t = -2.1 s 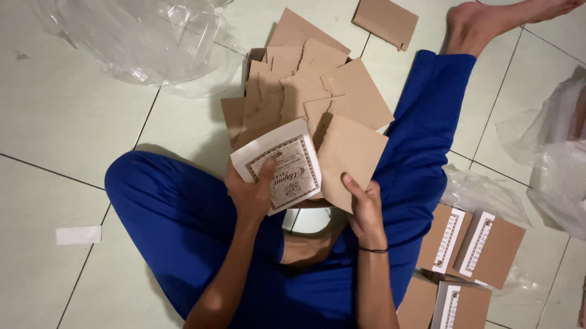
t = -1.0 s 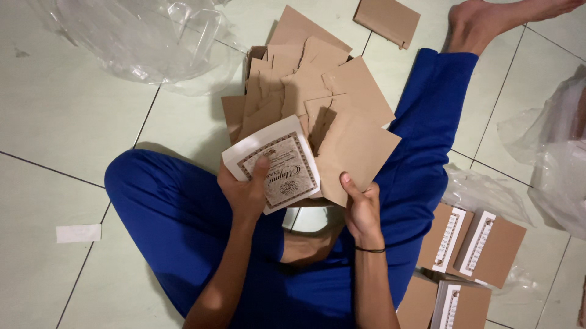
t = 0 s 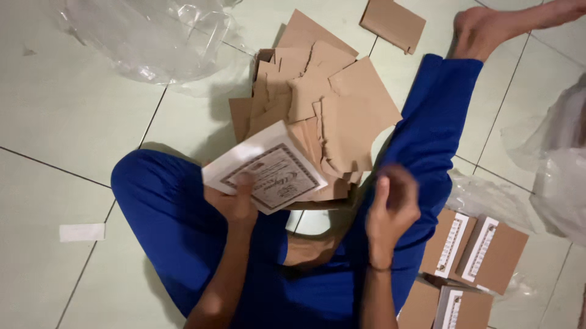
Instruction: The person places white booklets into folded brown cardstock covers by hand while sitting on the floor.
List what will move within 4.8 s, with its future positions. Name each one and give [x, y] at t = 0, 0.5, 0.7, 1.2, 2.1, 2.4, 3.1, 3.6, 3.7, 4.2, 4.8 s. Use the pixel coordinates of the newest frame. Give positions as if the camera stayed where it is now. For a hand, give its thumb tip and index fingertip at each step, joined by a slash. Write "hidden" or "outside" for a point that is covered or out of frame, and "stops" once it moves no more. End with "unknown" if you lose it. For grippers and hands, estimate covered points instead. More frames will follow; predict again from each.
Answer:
white booklet with ornate border: [266, 170] [341, 180] [330, 194] [296, 174] [306, 182] [304, 182] [300, 183] [290, 176] [289, 175] [287, 175] [279, 169]
brown cardstock cover piece: hidden [358, 182] [349, 195] [317, 168] [355, 191] [355, 191] [355, 190] [348, 177] [348, 177] [354, 176] [349, 165]
left hand: [253, 177]/[225, 164] [309, 190]/[306, 157] [303, 189]/[302, 164] [290, 165]/[289, 164] [306, 173]/[293, 171] [304, 173]/[291, 170] [298, 173]/[288, 166] [286, 168]/[270, 147] [284, 168]/[270, 150] [279, 165]/[267, 154] [272, 160]/[261, 159]
right hand: [378, 176]/[380, 185] [362, 208]/[355, 181] [350, 209]/[350, 182] [308, 199]/[327, 165] [360, 173]/[356, 198] [360, 171]/[356, 192] [361, 170]/[354, 178] [350, 180]/[344, 199] [350, 181]/[343, 197] [356, 171]/[347, 180] [343, 181]/[339, 199]

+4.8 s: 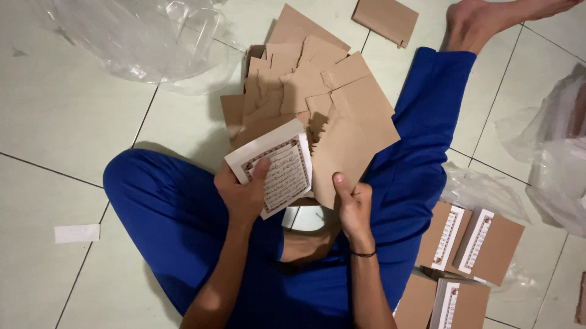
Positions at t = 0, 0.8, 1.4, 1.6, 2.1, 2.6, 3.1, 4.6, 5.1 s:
white booklet with ornate border: [273, 168] [242, 161] [317, 171] [329, 173] outside outside outside hidden hidden
white booklet with ornate border: [461, 304] [461, 304] [461, 304] [461, 304] [461, 304] [461, 304] [462, 309] [274, 178] [279, 168]
brown cardstock cover piece: [343, 162] [350, 158] [359, 147] stops
brown cardstock cover piece: [472, 306] [472, 306] [472, 306] [472, 306] [472, 306] [472, 306] outside [313, 164] [341, 172]
left hand: [265, 159]/[254, 159] [216, 157]/[215, 156] [288, 165]/[273, 148] [317, 195]/[313, 172] outside/[457, 327] outside [467, 323]/[477, 297] [276, 164]/[257, 142] [291, 150]/[277, 134]
right hand: [339, 178]/[335, 196] [350, 169]/[350, 175] [338, 202]/[350, 188] [308, 238]/[315, 206] outside outside [467, 321]/outside [300, 171]/[307, 173] [341, 152]/[337, 164]

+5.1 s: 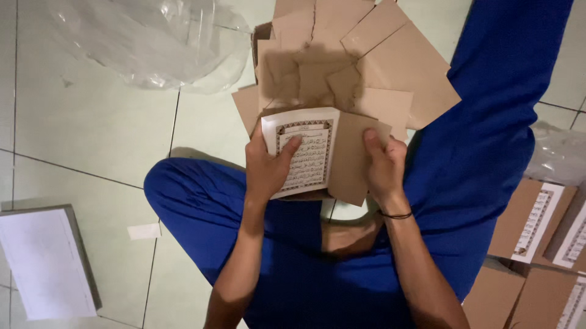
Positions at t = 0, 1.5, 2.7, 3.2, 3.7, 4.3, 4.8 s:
white booklet with ornate border: [300, 154] [295, 155] [290, 150] [283, 143] [280, 143] [271, 138] [276, 139]
brown cardstock cover piece: [358, 157] [361, 157] [362, 147] [351, 138] [354, 134] [342, 126] [347, 122]
left hand: [301, 137]/[284, 120] [293, 142]/[282, 133] [285, 138]/[274, 132] [277, 138]/[262, 130] [273, 137]/[258, 131] [265, 136]/[247, 129] [265, 135]/[248, 126]
right hand: [365, 128]/[361, 143] [365, 130]/[363, 141] [354, 132]/[356, 137] [343, 141]/[347, 150] [350, 131]/[346, 144] [336, 151]/[344, 165] [340, 139]/[345, 159]

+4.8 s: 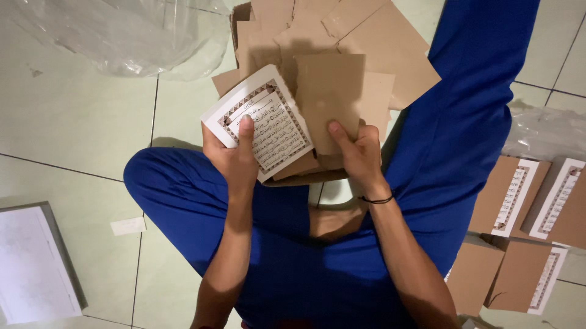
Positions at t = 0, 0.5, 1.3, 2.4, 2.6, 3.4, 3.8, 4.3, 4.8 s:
white booklet with ornate border: [259, 123] [256, 122] [249, 120] [242, 122] [253, 121] [348, 117] [315, 157] [297, 146] [296, 144]
brown cardstock cover piece: [330, 102] [336, 100] [334, 94] [357, 67] stops
brown cardstock cover piece: hidden hidden hidden hidden hidden [367, 123] [329, 160] [311, 144] [339, 128]
left hand: [248, 118]/[230, 108] [243, 116]/[225, 110] [240, 122]/[215, 113] [223, 130]/[188, 122] [238, 130]/[198, 120] [284, 134]/[280, 109] [299, 158]/[276, 122] [278, 139]/[255, 107] [286, 136]/[262, 119]
right hand: [324, 121]/[329, 141] [329, 120]/[327, 134] [324, 126]/[329, 132] [377, 109]/[401, 105] [352, 127]/[357, 133] [370, 162]/[364, 114] [346, 172]/[342, 161] [295, 162]/[333, 110] [341, 153]/[341, 145]

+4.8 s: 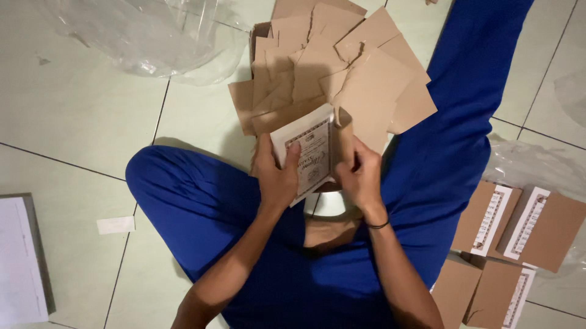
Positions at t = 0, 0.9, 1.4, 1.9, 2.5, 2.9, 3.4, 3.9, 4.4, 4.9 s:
white booklet with ornate border: [303, 154] [301, 155] [294, 157] [271, 140] [300, 123] [297, 123] [298, 126] [303, 128] [303, 129] [296, 137]
brown cardstock cover piece: [344, 143] [360, 153] [357, 157] [324, 116] [352, 109] [358, 102] [359, 110] [367, 118] [375, 117] [371, 119]
left hand: [295, 145]/[272, 127] [306, 143]/[276, 116] [299, 144]/[275, 117] [268, 125]/[245, 124] [327, 149]/[267, 115] [316, 141]/[259, 115] [312, 149]/[261, 112] [314, 154]/[274, 114] [319, 157]/[272, 113] [300, 154]/[269, 117]
right hand: [343, 166]/[345, 158] [362, 141]/[361, 154] [358, 138]/[355, 142] [328, 168]/[337, 143] [347, 141]/[346, 160] [350, 138]/[348, 159] [349, 141]/[355, 148] [364, 139]/[368, 157] [376, 124]/[381, 126] [364, 132]/[370, 135]

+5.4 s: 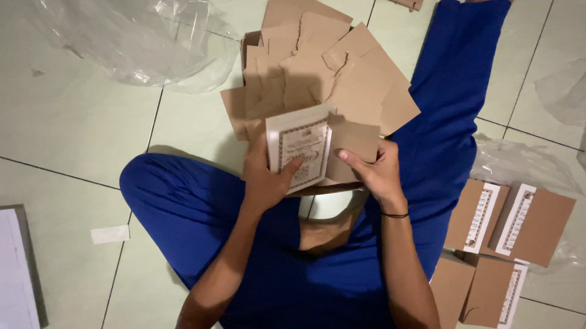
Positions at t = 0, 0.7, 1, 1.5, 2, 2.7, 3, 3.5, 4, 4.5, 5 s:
white booklet with ornate border: [299, 149] [293, 150] [292, 155] [286, 152] [281, 178] [279, 179] [279, 184] [279, 188] [285, 181] [313, 168] [316, 168]
brown cardstock cover piece: [353, 150] [361, 147] [363, 148] [368, 151] [330, 184] [345, 184] [345, 187] [390, 148] [353, 127] stops
left hand: [297, 155]/[275, 124] [292, 161]/[271, 127] [289, 168]/[271, 136] [279, 154]/[258, 122] [272, 116]/[268, 119] [261, 133]/[277, 136] [257, 137]/[275, 131] [258, 131]/[274, 119] [253, 133]/[268, 134] [304, 155]/[280, 128] [313, 175]/[294, 145]
right hand: [339, 151]/[349, 148] [353, 140]/[356, 140] [359, 139]/[362, 138] [354, 149]/[363, 153] [325, 182]/[325, 166] [336, 185]/[333, 168] [338, 191]/[338, 167] [385, 145]/[384, 147] [346, 172]/[356, 142] [331, 166]/[344, 146] [352, 155]/[342, 146]

